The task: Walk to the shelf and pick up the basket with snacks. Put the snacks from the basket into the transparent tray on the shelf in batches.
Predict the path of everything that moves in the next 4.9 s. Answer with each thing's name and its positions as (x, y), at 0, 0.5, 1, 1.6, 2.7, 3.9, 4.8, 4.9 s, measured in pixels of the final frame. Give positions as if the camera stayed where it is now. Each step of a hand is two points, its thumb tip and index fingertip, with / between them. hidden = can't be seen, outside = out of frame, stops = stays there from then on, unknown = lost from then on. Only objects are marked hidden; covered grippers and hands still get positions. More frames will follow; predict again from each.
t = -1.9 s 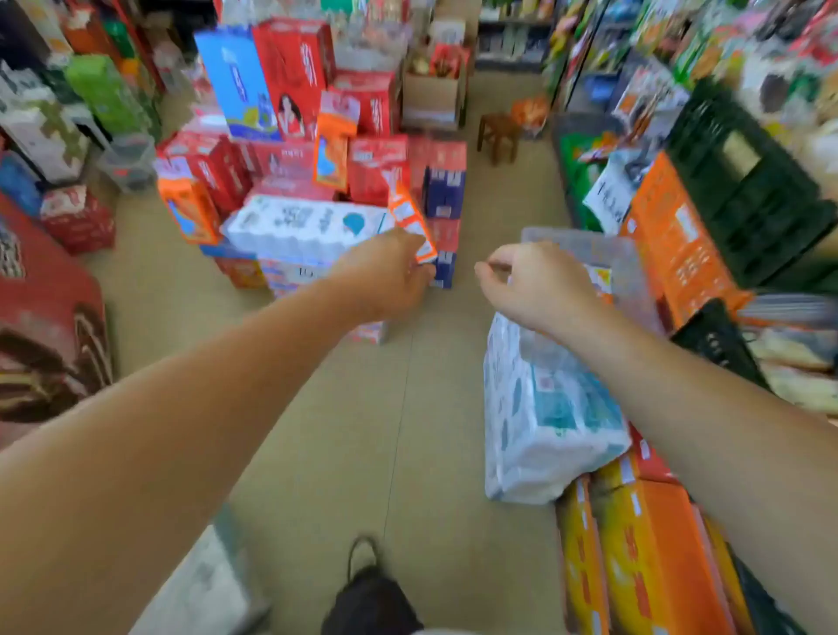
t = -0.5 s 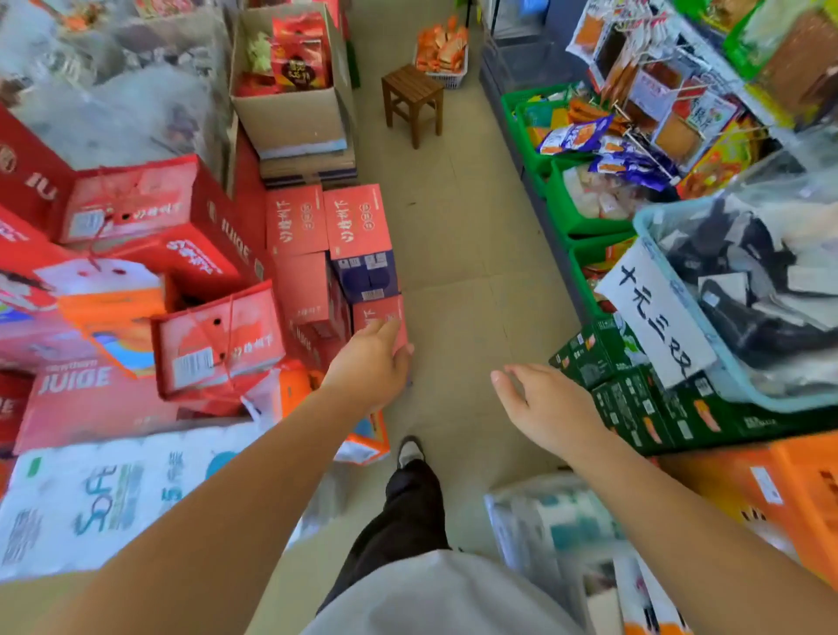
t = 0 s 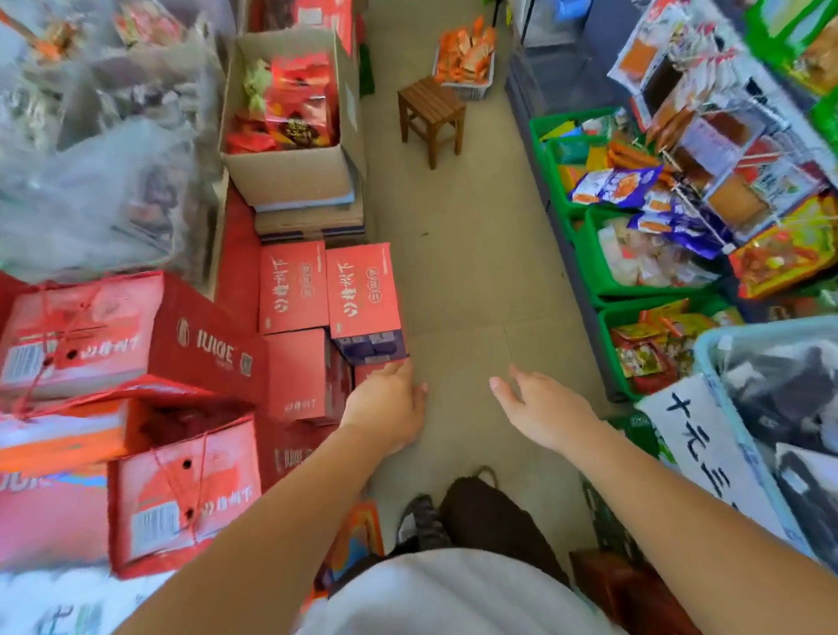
left hand: (418, 380)/(411, 365) (479, 214)/(461, 208) (468, 64)/(452, 64) outside outside (465, 38)/(466, 41) (461, 56)/(458, 38) (463, 54)/(459, 40)
right hand: (494, 369)/(510, 356) (544, 209)/(544, 209) (531, 85)/(538, 104) outside outside (479, 31)/(476, 35) (469, 59)/(484, 46) (470, 59)/(486, 50)

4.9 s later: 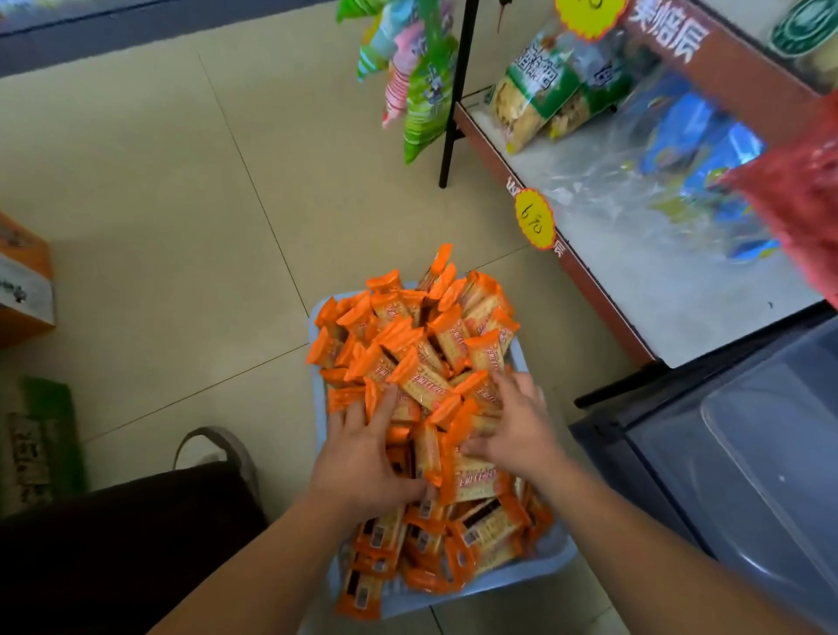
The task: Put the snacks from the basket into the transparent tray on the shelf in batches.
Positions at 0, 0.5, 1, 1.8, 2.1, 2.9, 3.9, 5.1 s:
handful of orange snack packets: hidden (406, 414) (394, 402) (450, 417) (706, 452) (780, 528) (745, 496) (745, 496)
handful of orange snack packets: (471, 408) (482, 425) (491, 416) (561, 430) outside (825, 566) (801, 566) (801, 566)
handful of orange snack packets: hidden hidden hidden hidden hidden hidden (390, 509) (404, 496)
handful of orange snack packets: hidden hidden hidden hidden hidden hidden (484, 520) (475, 491)
left hand: (435, 484)/(388, 378) (437, 438)/(417, 369) (430, 421)/(397, 368) (477, 472)/(456, 378) (806, 556)/(756, 409) outside/(816, 474) (403, 560)/(391, 463) (421, 533)/(400, 490)
right hand: (457, 447)/(493, 366) (474, 450)/(489, 407) (472, 425)/(496, 401) (539, 457)/(568, 429) outside outside (478, 597)/(489, 466) (460, 537)/(484, 444)

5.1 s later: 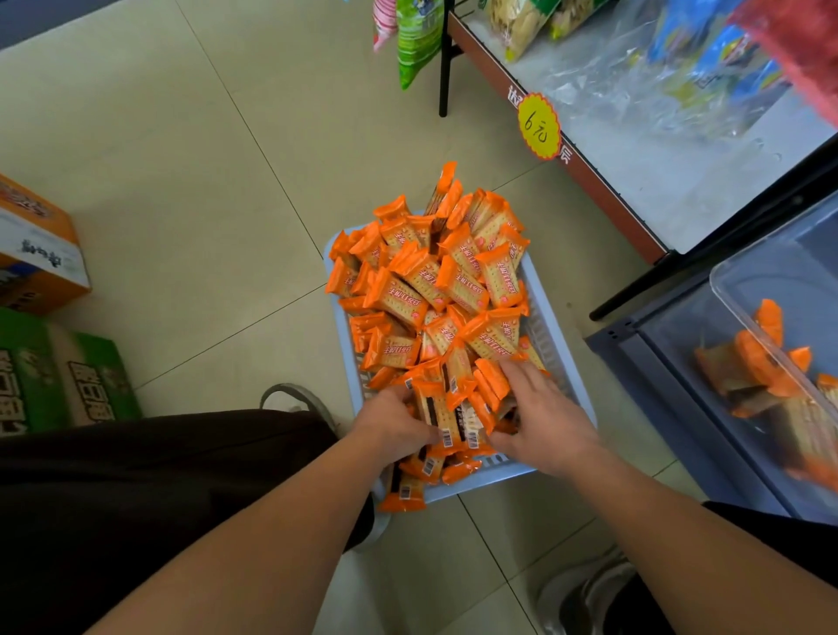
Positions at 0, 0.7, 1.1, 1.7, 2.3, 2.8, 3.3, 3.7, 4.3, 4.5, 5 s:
handful of orange snack packets: (429, 403) (432, 408) (416, 352) (678, 290) outside hidden hidden hidden hidden hidden hidden
handful of orange snack packets: (495, 393) (496, 357) (509, 330) outside outside (815, 376) stops
handful of orange snack packets: hidden hidden hidden hidden hidden hidden (413, 445) (427, 439) (427, 425) (434, 428) (424, 405)
handful of orange snack packets: hidden hidden hidden hidden hidden hidden (511, 411) (508, 407) (520, 396) (503, 386) (525, 370)
left hand: (448, 431)/(425, 400) (442, 437)/(428, 399) (411, 382)/(405, 344) (649, 319)/(661, 288) outside (577, 377)/(572, 354) (421, 483)/(411, 441) (413, 483)/(415, 436) (428, 437)/(419, 395) (434, 430)/(417, 387) (432, 416)/(416, 408)
right hand: (483, 430)/(500, 350) (480, 371)/(504, 339) (499, 348)/(527, 298) outside outside (807, 353)/(832, 349) (503, 432)/(502, 377) (511, 426)/(507, 377) (510, 400)/(527, 383) (495, 387)/(508, 369) (514, 364)/(524, 367)

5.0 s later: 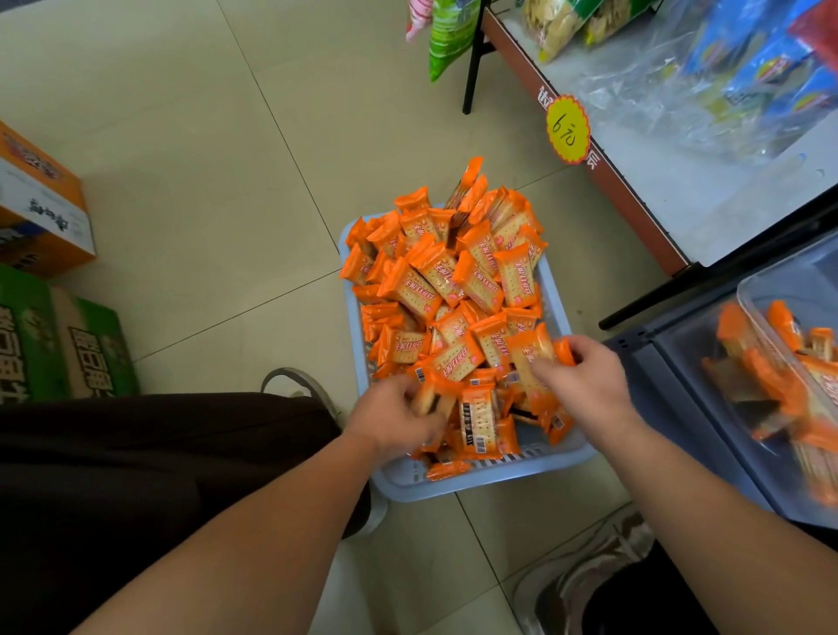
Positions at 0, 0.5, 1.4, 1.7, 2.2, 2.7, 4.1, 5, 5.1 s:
handful of orange snack packets: (433, 399) (447, 371) (429, 351) (418, 368) (440, 322) outside hidden hidden hidden
handful of orange snack packets: (540, 371) (488, 416) (482, 426) (467, 428) (507, 372) outside hidden hidden hidden
left hand: (441, 410)/(425, 401) (460, 386)/(436, 359) (446, 378)/(420, 355) (431, 403)/(407, 369) (460, 357)/(429, 324) outside/(798, 310) (496, 433)/(482, 409) (471, 483)/(455, 483) (475, 479)/(460, 474)
right hand: (529, 364)/(539, 367) (485, 417)/(493, 394) (460, 437)/(483, 386) (449, 441)/(481, 379) (485, 385)/(516, 339) outside (588, 383)/(614, 398) (546, 423)/(561, 458) (543, 418)/(557, 445)

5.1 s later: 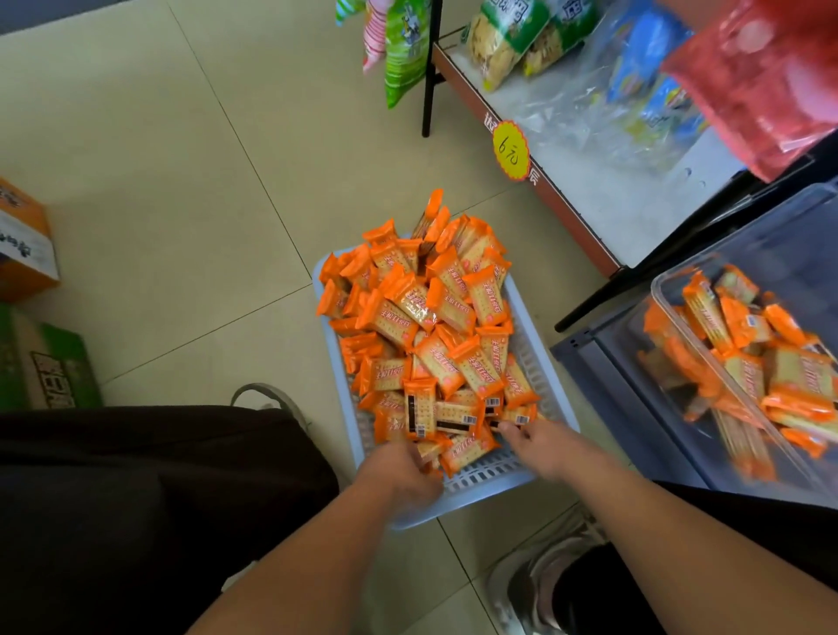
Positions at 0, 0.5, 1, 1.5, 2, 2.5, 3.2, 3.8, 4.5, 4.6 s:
handful of orange snack packets: hidden (394, 285) (381, 294) (405, 305) (408, 310) (413, 346) (421, 315) outside (818, 304) (808, 307)
handful of orange snack packets: hidden (478, 293) (452, 294) (451, 302) (460, 297) (460, 324) (487, 290) outside outside outside
left hand: (438, 476)/(424, 473) (402, 295)/(388, 280) (398, 304)/(347, 267) (424, 331)/(382, 279) (419, 333)/(400, 294) (423, 363)/(394, 301) (434, 342)/(413, 277) outside (818, 338)/(827, 266) (766, 356)/(780, 302)
right hand: (498, 414)/(515, 440) (477, 302)/(497, 280) (426, 314)/(493, 266) (430, 324)/(452, 272) (439, 313)/(455, 267) (438, 340)/(458, 286) (453, 317)/(466, 253) outside outside outside

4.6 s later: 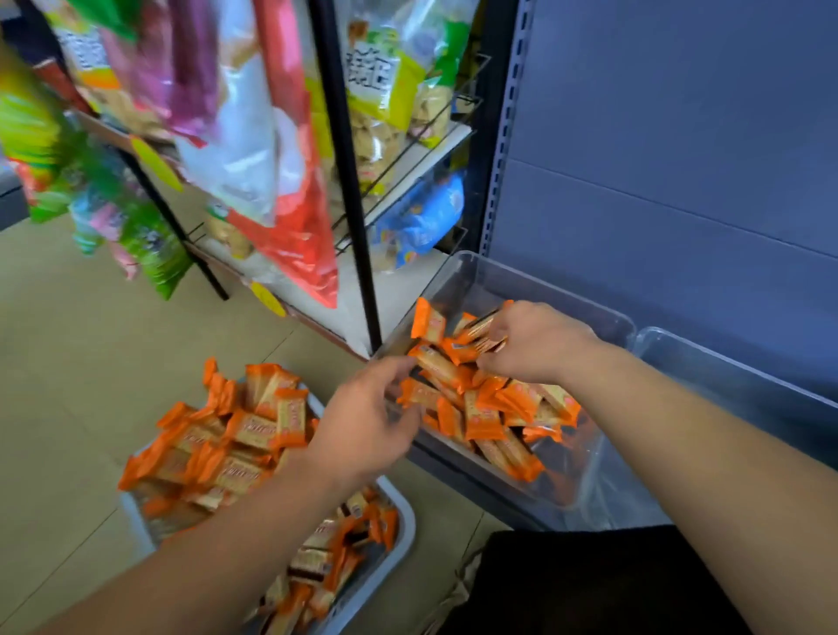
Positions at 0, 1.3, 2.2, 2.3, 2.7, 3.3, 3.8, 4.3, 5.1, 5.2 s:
handful of orange snack packets: hidden (190, 434) (210, 451) (209, 451) (209, 449) (153, 457) (118, 496) (341, 373) (457, 357) (448, 362)
handful of orange snack packets: hidden (218, 389) (232, 411) (233, 410) (236, 411) (211, 416) (224, 433) (426, 339) (510, 316) (494, 312)
left hand: (422, 406)/(418, 363) (198, 451)/(168, 407) (218, 457)/(210, 427) (220, 453)/(213, 426) (218, 455)/(214, 425) (160, 465)/(152, 449) (124, 518)/(129, 475) (365, 391)/(354, 364) (448, 374)/(439, 334) (411, 401)/(404, 363)
right hand: (480, 357)/(491, 345) (186, 393)/(204, 350) (225, 428)/(221, 396) (227, 432)/(219, 397) (239, 427)/(217, 401) (214, 442)/(191, 412) (221, 475)/(182, 428) (405, 386)/(412, 330) (514, 339)/(530, 325) (484, 345)/(504, 337)

